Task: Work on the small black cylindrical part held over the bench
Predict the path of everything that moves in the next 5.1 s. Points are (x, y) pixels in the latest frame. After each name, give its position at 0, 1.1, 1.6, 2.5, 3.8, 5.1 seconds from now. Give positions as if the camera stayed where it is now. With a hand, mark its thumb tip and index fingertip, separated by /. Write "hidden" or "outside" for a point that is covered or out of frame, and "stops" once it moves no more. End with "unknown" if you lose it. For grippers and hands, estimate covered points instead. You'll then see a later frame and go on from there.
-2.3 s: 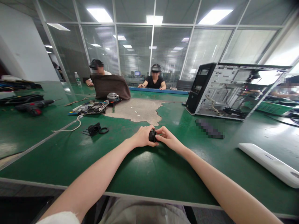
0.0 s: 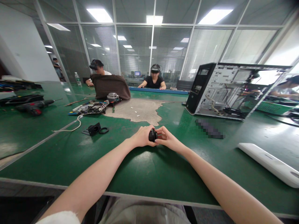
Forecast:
right hand: (156, 141)/(157, 133) (156, 137)/(156, 132) (157, 137)/(156, 132) (156, 139)/(157, 134) (157, 134)/(156, 134) (156, 133)/(157, 134)

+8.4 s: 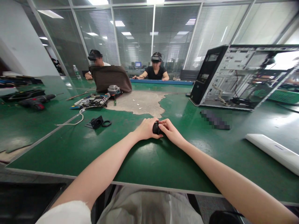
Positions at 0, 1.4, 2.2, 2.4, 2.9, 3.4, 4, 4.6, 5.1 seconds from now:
right hand: (160, 126)/(160, 125) (159, 132)/(160, 127) (160, 128)/(159, 124) (160, 131)/(160, 126) (159, 130)/(160, 126) (160, 128)/(160, 125) stops

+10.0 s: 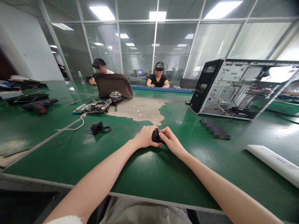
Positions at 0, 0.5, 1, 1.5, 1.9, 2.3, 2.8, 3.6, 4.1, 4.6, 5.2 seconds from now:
left hand: (160, 145)/(158, 132) (162, 146)/(159, 132) (162, 146)/(159, 132) (161, 145)/(159, 131) (162, 145)/(159, 131) (162, 145)/(158, 131) (161, 145)/(158, 131) (161, 145)/(159, 131) (162, 144)/(158, 123) (163, 143)/(164, 125) (162, 142)/(162, 127)

